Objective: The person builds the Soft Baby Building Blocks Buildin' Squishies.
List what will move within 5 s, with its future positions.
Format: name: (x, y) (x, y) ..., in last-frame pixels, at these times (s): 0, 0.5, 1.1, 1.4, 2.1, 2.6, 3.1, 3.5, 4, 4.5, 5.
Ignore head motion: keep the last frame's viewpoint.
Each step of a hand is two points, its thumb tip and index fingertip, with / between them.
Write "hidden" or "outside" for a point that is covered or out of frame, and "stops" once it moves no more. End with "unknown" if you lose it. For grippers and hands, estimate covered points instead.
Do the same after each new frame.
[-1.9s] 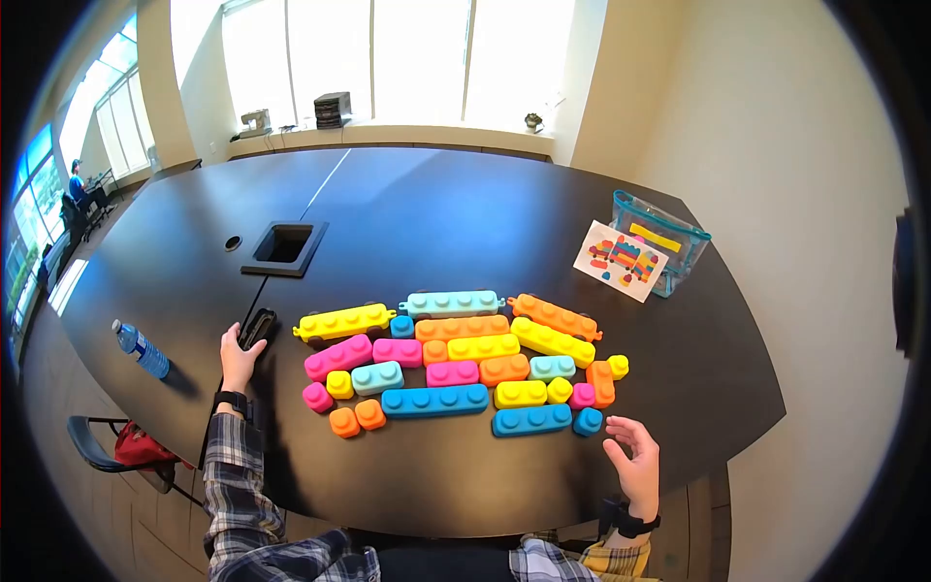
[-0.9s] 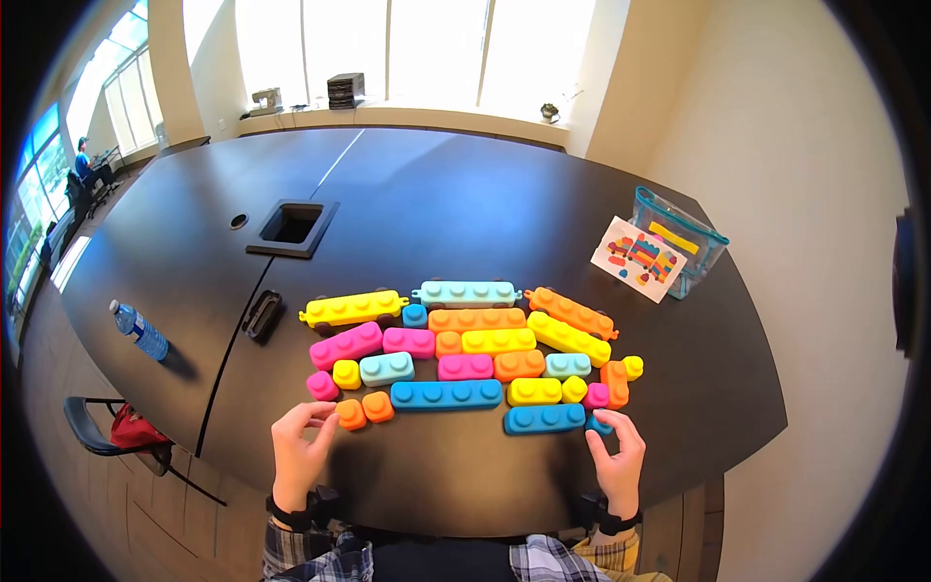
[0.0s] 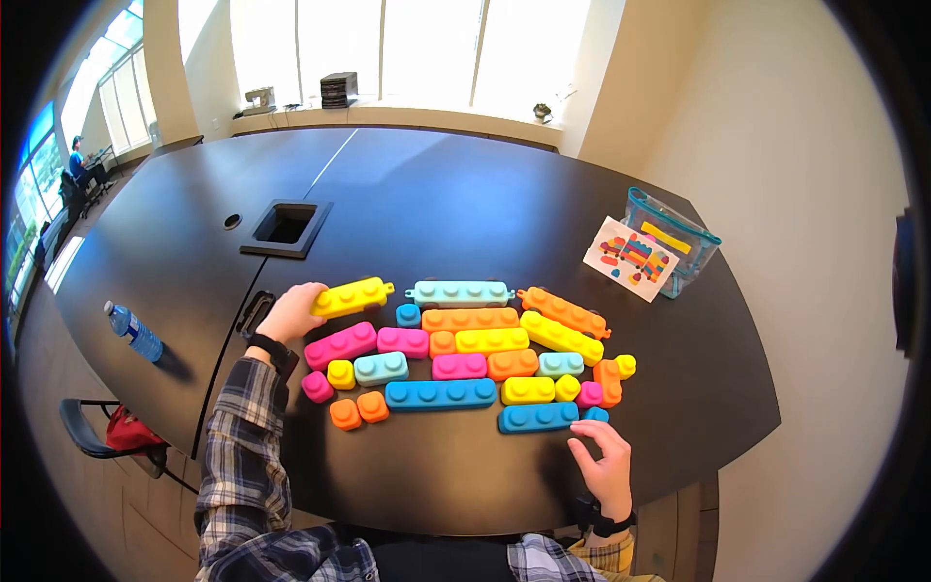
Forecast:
yellow wheeled base block: (346, 298) (445, 409) (463, 440) (463, 437) (458, 435) (454, 435) (452, 434) (453, 435) stops
pink one-stud block: (317, 387) (317, 387) (317, 387) (317, 387) (317, 387) (317, 387) (311, 384) (401, 423) (414, 431) stops
left hand: (321, 316)/(325, 288) (404, 425)/(416, 384) (427, 454)/(439, 420) (428, 451)/(438, 417) (420, 449)/(428, 413) (366, 418)/(364, 394) (314, 394)/(304, 366) (395, 434)/(401, 403) (410, 445)/(416, 416) (421, 448)/(426, 412) (424, 445)/(431, 416)
right hand: (569, 438)/(575, 424) (545, 432)/(553, 407) (518, 443)/(523, 421) (519, 446)/(521, 427) (511, 447)/(505, 429) stops

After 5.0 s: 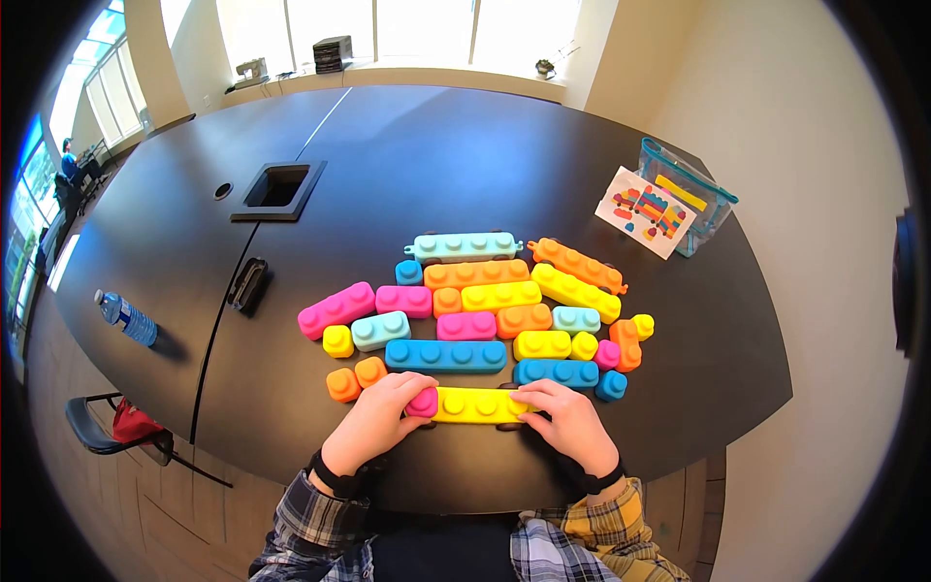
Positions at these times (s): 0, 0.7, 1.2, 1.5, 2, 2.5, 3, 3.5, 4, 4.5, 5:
yellow wheeled base block: (468, 406) (468, 405) (468, 407) (467, 408) (468, 416) (467, 418) (466, 418) (457, 418) (461, 418) (451, 418) (451, 419)
pink one-stud block: (422, 402) (421, 397) (421, 401) (420, 404) (421, 401) (420, 401) (418, 400) (408, 400) (412, 400) (400, 402) (402, 404)
pink three-stud block: (336, 308) (339, 307) (349, 300) (461, 363) (494, 396) (486, 402) (483, 402) (474, 402) (480, 401) (467, 402) (468, 403)
yellow one-stud block: (337, 340) (337, 340) (337, 340) (337, 340) (337, 340) (337, 340) (337, 340) (337, 340) (337, 340) (391, 367) (436, 399)
left hand: (429, 414)/(436, 382) (317, 331)/(313, 299) (325, 327)/(318, 286) (425, 383)/(432, 339) (422, 415)/(420, 369) (418, 413)/(417, 384) (417, 412)/(416, 383) (406, 412)/(405, 383) (338, 351)/(336, 315) (388, 381)/(390, 345) (433, 414)/(440, 381)
right hand: (523, 413)/(516, 393) (527, 412)/(518, 394) (525, 413)/(519, 378) (502, 401)/(509, 347) (513, 415)/(514, 369) (501, 421)/(500, 380) (498, 421)/(494, 382) (505, 416)/(505, 385) (513, 417)/(515, 381) (500, 416)/(501, 383) unknown

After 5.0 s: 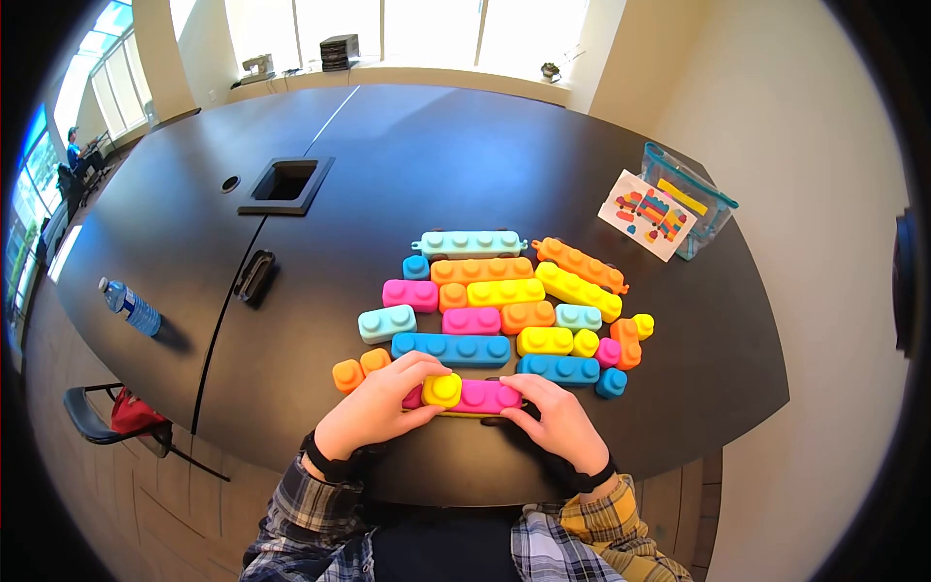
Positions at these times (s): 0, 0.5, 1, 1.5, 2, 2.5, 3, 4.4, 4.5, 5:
light blue two-stud block: (387, 323) (387, 323) (387, 323) (385, 322) (471, 363) (492, 391) stops
orange one-stud block: (348, 375) (348, 375) (348, 375) (348, 375) (348, 375) (348, 375) (348, 375) (349, 375) (347, 376) (464, 382)
left hand: (440, 405)/(447, 373) (437, 408)/(439, 374) (425, 394)/(426, 359) (373, 337)/(370, 310) (447, 378)/(458, 332) (435, 411)/(440, 361) (438, 408)/(438, 367) (353, 388)/(347, 355) (350, 388)/(345, 359) (452, 402)/(472, 357)

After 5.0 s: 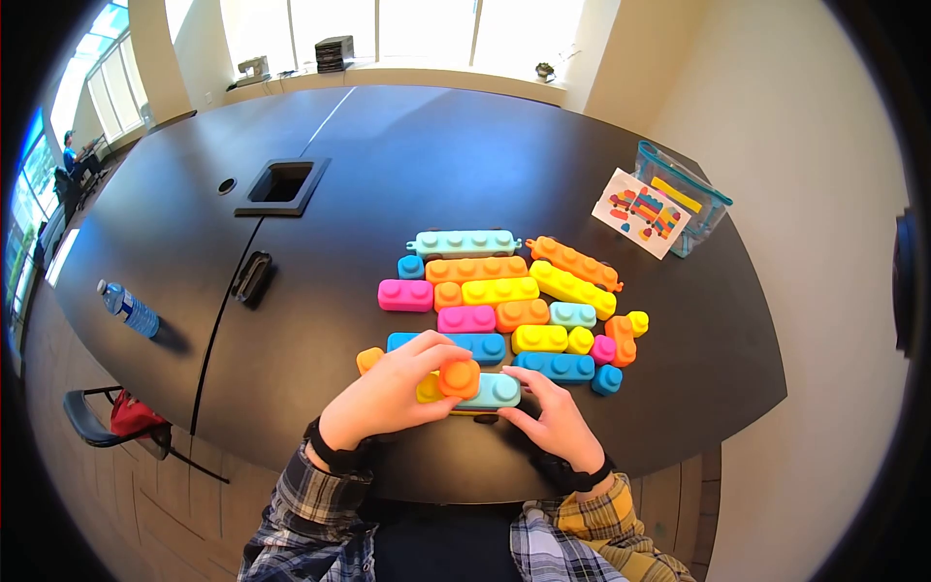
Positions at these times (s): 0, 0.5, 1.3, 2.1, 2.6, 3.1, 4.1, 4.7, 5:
yellow wheeled base block: (454, 412) (465, 413) (447, 411) (456, 415) (449, 412) (448, 412) (433, 406) (356, 276) (360, 282)
yellow one-stud block: (428, 388) (437, 393) (429, 387) (429, 385) (429, 387) (428, 389) (407, 387) (323, 262) (330, 266)
light blue two-stud block: (490, 391) (497, 391) (498, 390) (496, 397) (485, 406) (484, 408) hidden (362, 245) (369, 253)
orange one-stud block: (458, 378) (467, 385) (469, 386) (467, 385) (467, 385) (467, 386) (447, 379) (340, 231) (349, 238)
orange one-stud block: (370, 359) (370, 359) (368, 364) (504, 356) (506, 384) (507, 386) (492, 374) (365, 214) (374, 224)
left hand: (448, 398)/(467, 354) (461, 406)/(477, 364) (363, 374)/(363, 348) (458, 397)/(466, 333) (427, 405)/(443, 364) (428, 408)/(439, 366) (407, 408)/(416, 362) (337, 287)/(320, 248) (341, 291)/(326, 255)
right hand: (500, 410)/(506, 364) (498, 410)/(503, 366) (500, 411)/(504, 365) (501, 376)/(512, 317) (504, 404)/(505, 365) (499, 410)/(500, 364) (493, 403)/(496, 357) (506, 406)/(503, 376) (510, 400)/(509, 372)

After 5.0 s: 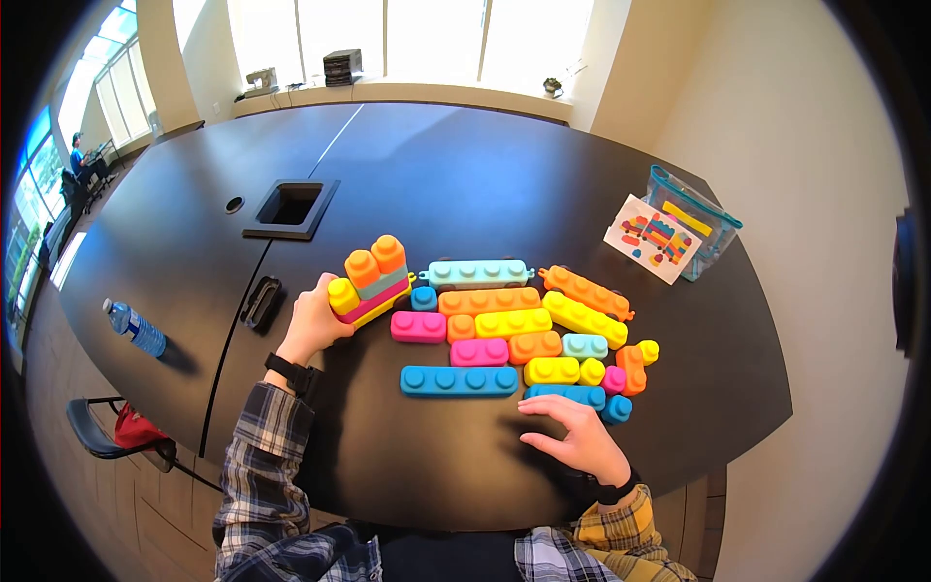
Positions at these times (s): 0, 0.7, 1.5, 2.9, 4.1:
light blue wheeled base block: (477, 272) (477, 272) (479, 267) (485, 429) (482, 429)
left hand: (353, 321)/(338, 284) (403, 386)/(396, 368) (449, 442)/(444, 434) (445, 445)/(450, 406) (443, 445)/(445, 404)
right hand: (524, 434)/(523, 408) (520, 328)/(522, 297) (497, 278)/(490, 260) (531, 439)/(533, 418) (528, 294)/(528, 279)

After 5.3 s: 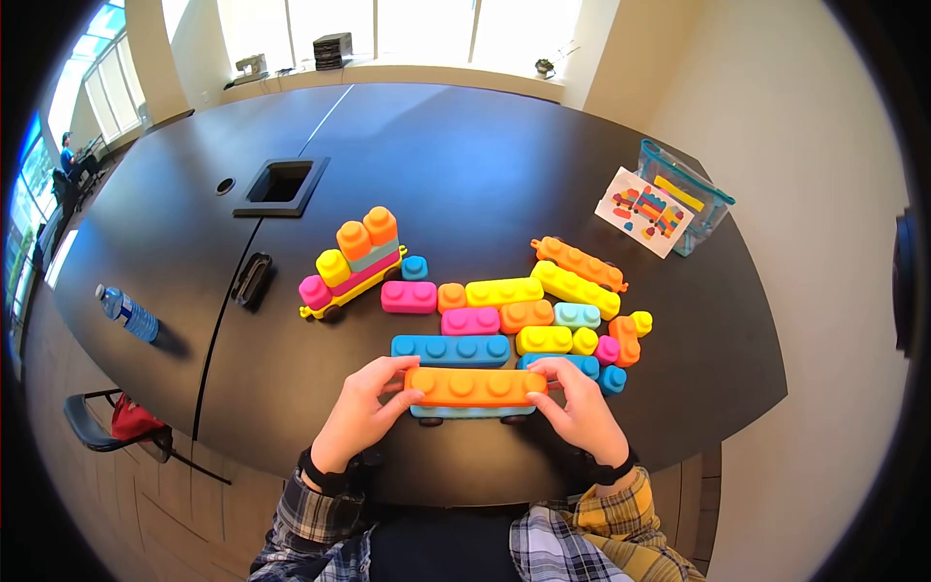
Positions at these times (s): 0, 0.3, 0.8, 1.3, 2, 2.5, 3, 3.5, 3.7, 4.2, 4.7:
blue one-stud block: (415, 268) (415, 268) (415, 268) (415, 268) (415, 268) (415, 268) (421, 267) (431, 320) (421, 378) (422, 387) (426, 390)
left hand: (421, 391)/(418, 357) (428, 403)/(422, 371) (431, 406)/(427, 375) (432, 401)/(427, 365) unknown

